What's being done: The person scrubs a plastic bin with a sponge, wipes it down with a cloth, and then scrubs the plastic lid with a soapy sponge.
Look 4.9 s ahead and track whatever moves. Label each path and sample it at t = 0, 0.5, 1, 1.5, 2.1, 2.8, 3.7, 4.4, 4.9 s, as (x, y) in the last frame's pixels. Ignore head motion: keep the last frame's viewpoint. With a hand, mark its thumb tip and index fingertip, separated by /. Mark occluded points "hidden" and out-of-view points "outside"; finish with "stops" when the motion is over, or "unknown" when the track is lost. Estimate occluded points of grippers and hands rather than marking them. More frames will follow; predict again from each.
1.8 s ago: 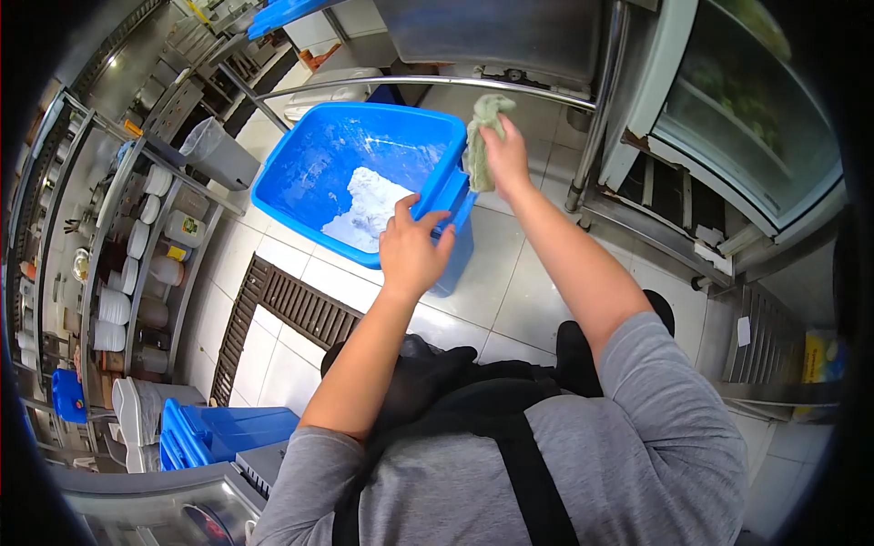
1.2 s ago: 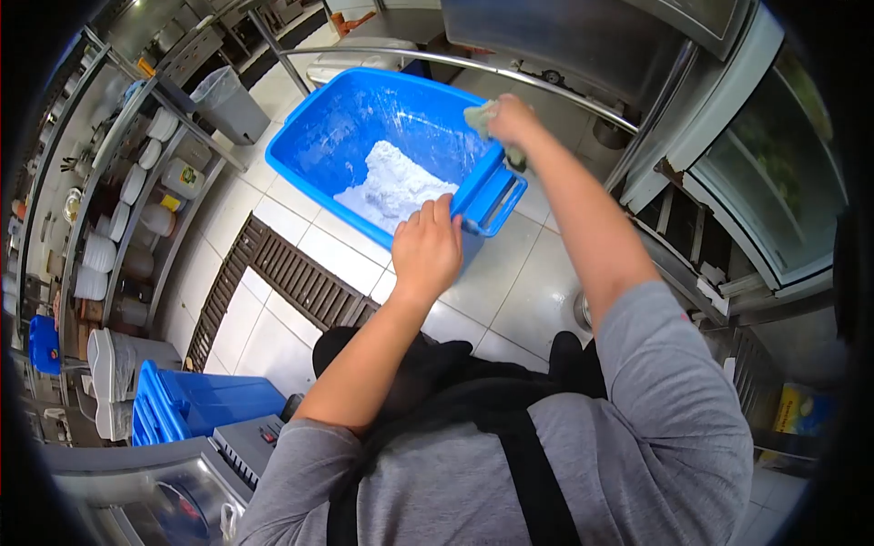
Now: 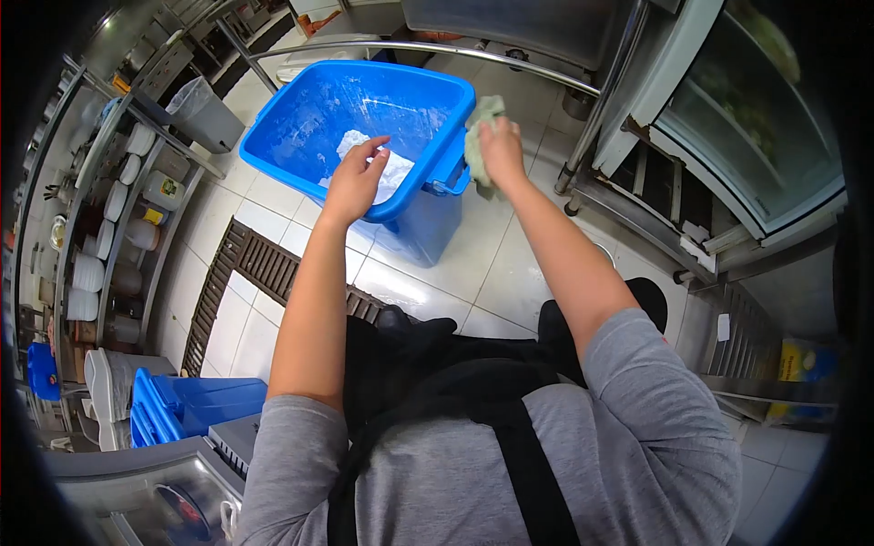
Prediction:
blue plastic bin with white powder: (366, 147) (366, 145) (373, 145) (384, 144) (393, 146) (394, 142) (400, 194) (389, 134) (391, 140)
green cleaning cloth: (479, 136) (441, 219) (476, 170) (415, 246) (449, 219) (500, 174) (439, 188) (467, 152) (451, 126)
left hand: (385, 148)/(387, 135) (390, 153)/(390, 139) (398, 159)/(398, 146) (393, 154)/(398, 144) (398, 156)/(402, 147) (397, 157)/(403, 148) (398, 160)/(401, 155) (406, 158)/(409, 152) (399, 167)/(403, 159)
right hand: (471, 127)/(485, 113) (461, 170)/(472, 162) (471, 121)/(468, 128) (435, 228)/(434, 213) (450, 211)/(446, 191) (523, 154)/(530, 147) (450, 186)/(446, 154) (464, 169)/(464, 130) (453, 128)/(467, 112)

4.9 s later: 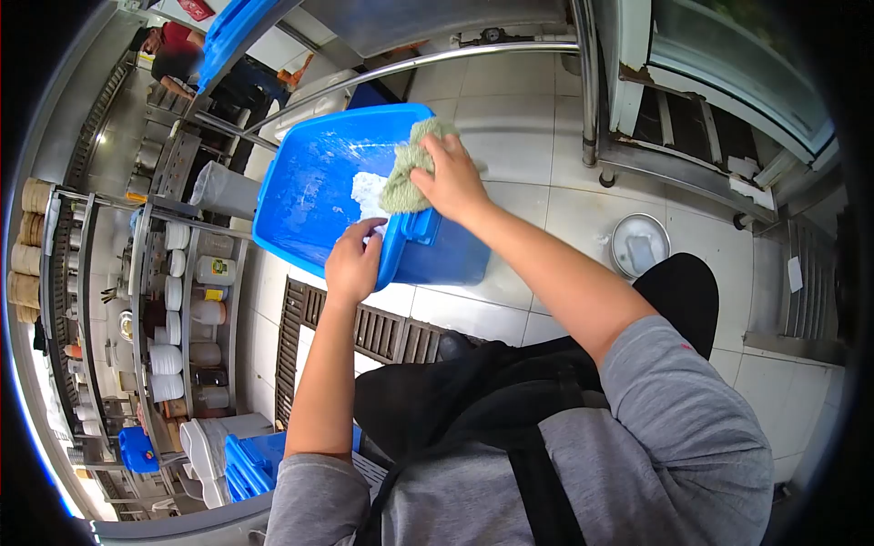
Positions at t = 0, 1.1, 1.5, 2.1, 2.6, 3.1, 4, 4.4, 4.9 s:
blue plastic bin with white powder: (366, 198) (349, 235) (349, 235) (373, 227) (385, 217) (412, 198) (410, 205) stops
green cleaning cloth: (412, 167) (464, 288) (503, 350) (531, 356) (443, 255) (500, 218) (458, 180) (471, 187) (458, 167)
left hand: (375, 231)/(380, 218) (436, 311)/(446, 291) (487, 372)/(489, 350) (402, 266)/(368, 213) (435, 187)/(440, 142) (440, 149)/(430, 110) (444, 149)/(424, 111) stops
right hand: (415, 168)/(423, 143) (464, 280)/(458, 269) (504, 320)/(491, 327) (521, 338)/(513, 344) (406, 278)/(408, 252) (493, 221)/(488, 222) (450, 199)/(445, 184) (459, 199)/(452, 184) (441, 175)/(433, 174)

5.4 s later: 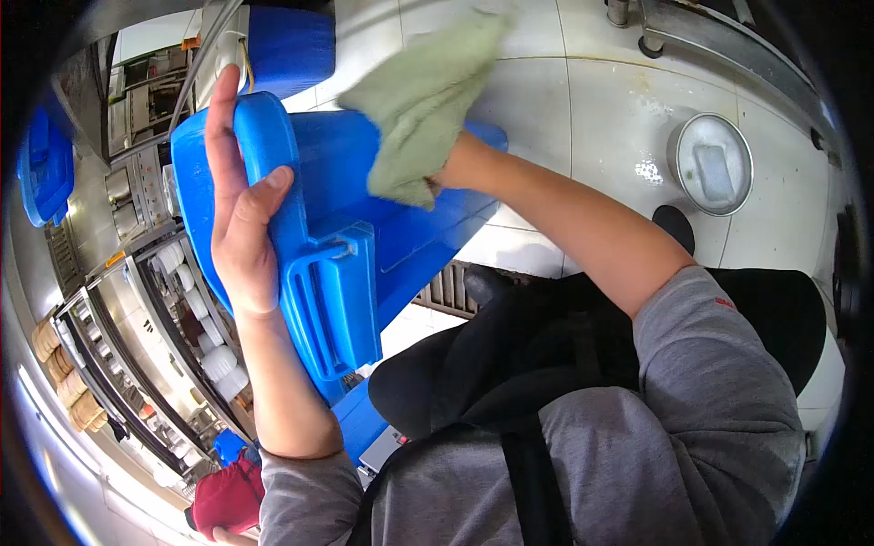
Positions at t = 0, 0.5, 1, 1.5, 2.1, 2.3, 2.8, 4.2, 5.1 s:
blue plastic bin with white powder: (328, 229) (329, 227) (330, 228) (335, 229) (335, 227) (335, 223) (335, 225) (333, 189) (349, 181)
green cleaning cloth: (426, 109) (439, 97) (360, 123) (417, 114) (413, 77) (466, 123) (422, 84) (423, 170) (464, 150)
left hand: (286, 172)/(235, 72) (289, 174)/(240, 74) (296, 169)/(230, 78) (295, 168)/(237, 72) (291, 169)/(235, 72) (292, 165)/(232, 72) (287, 166)/(224, 67) (250, 50)/(263, 23) (260, 43)/(246, 10)
right hand: (378, 154)/(364, 118) (418, 114)/(408, 110) (348, 143)/(337, 115) (405, 155)/(392, 131) (387, 104)/(382, 100) (441, 113)/(438, 101) (414, 130)/(395, 120) (404, 198)/(391, 176) (434, 153)/(430, 142)

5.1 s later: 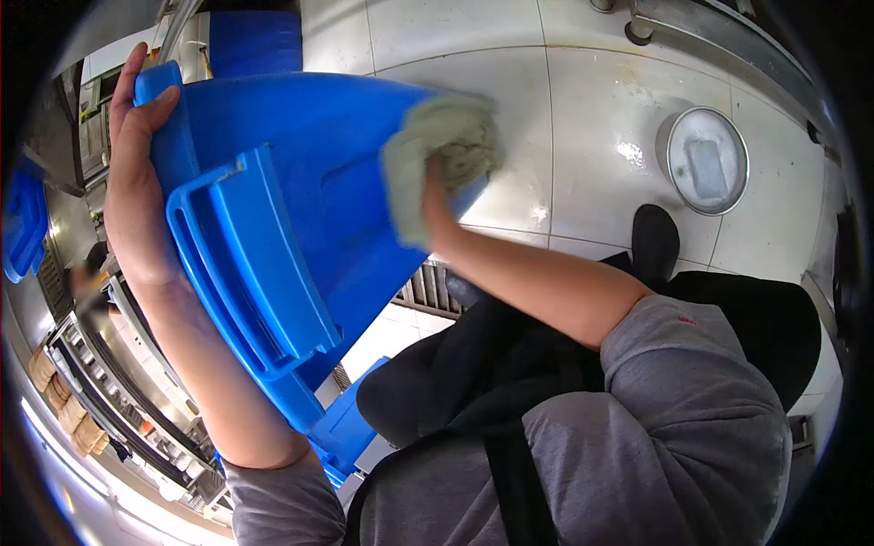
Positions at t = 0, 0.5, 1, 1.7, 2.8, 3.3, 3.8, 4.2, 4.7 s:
blue plastic bin with white powder: (300, 218) (292, 222) (296, 221) (298, 236) (284, 244) (281, 234) (267, 247) (255, 242) (259, 240)
green cleaning cloth: (434, 157) (496, 129) (380, 261) (375, 196) (410, 274) (413, 269) (371, 308) (339, 307) (337, 216)
left hand: (167, 94)/(160, 49) (143, 92)/(151, 51) (146, 97)/(154, 45) (156, 87)/(148, 40) (146, 89)/(147, 40) (158, 79)/(157, 42) (157, 77)/(151, 38) (155, 82)/(149, 44) (158, 86)/(151, 46)
right hand: (401, 163)/(398, 149) (464, 144)/(464, 151) (356, 307)/(345, 258) (355, 290)/(336, 266) (377, 254)/(364, 259) (337, 338)/(321, 313) (342, 362)/(319, 318) (308, 326)/(273, 298) (305, 172)/(282, 159)

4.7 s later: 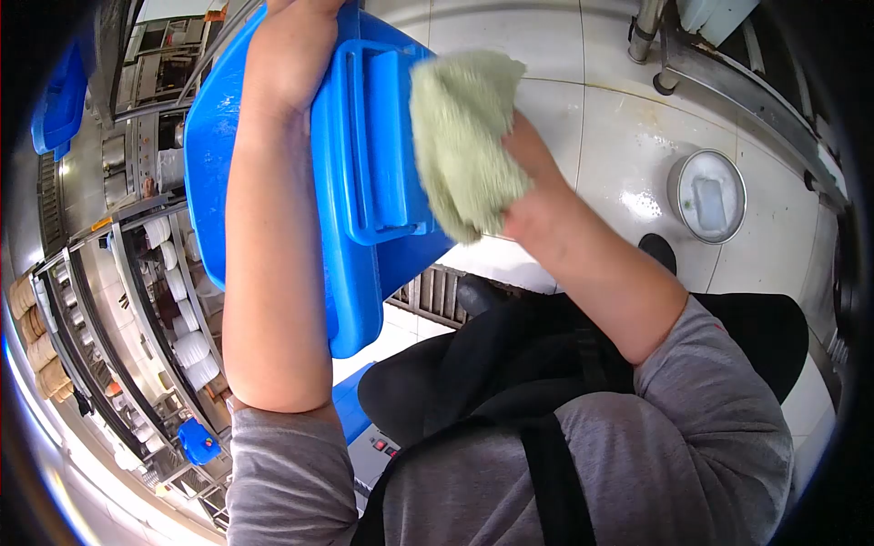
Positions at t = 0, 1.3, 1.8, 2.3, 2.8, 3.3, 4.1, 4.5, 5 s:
blue plastic bin with white powder: (352, 161) (394, 143) (395, 134) (393, 130) (349, 155) (354, 143) (408, 133) (414, 132) (376, 148)
green cleaning cloth: (464, 139) (513, 183) (536, 148) (538, 182) (449, 284) (510, 155) (423, 46) (501, 80) (534, 58)
right hand: (459, 94)/(426, 86) (483, 156)/(473, 147) (520, 138)/(512, 141) (509, 171)/(481, 172) (419, 233)/(384, 266) (442, 189)/(427, 183) (395, 31)/(394, 10) (477, 96)/(477, 84) (516, 77)/(501, 59)

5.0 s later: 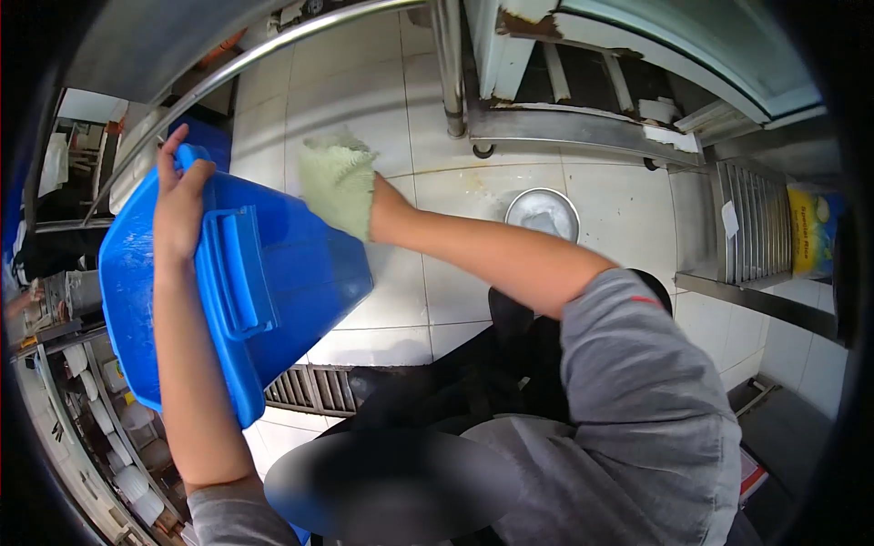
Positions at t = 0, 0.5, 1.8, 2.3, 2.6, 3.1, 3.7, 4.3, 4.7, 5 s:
blue plastic bin with white powder: (239, 280) (222, 306) (206, 324) (233, 280) (235, 281) (193, 295) (177, 366) (191, 408) (198, 394) (196, 380)
green cleaning cloth: (337, 184) (564, 255) (331, 315) (373, 281) (364, 310) (283, 176) (331, 371) (263, 340) (324, 365) (178, 269)
left hand: (205, 157)/(189, 124) (158, 162)/(136, 159) (163, 382)/(156, 341) (169, 379)/(155, 333) (172, 377)/(157, 332) (161, 363)/(149, 326) (146, 414)/(113, 420) (204, 470)/(189, 458) (205, 469)/(186, 453) (198, 458)/(181, 445)
right hand: (327, 203)/(315, 192) (547, 235)/(535, 210) (319, 310)/(310, 293) (355, 264)/(350, 269) (347, 273)/(342, 274) (283, 162)/(267, 170) (256, 344)/(255, 319) (199, 335)/(208, 316) (262, 350)/(254, 322) (171, 303)/(168, 276)

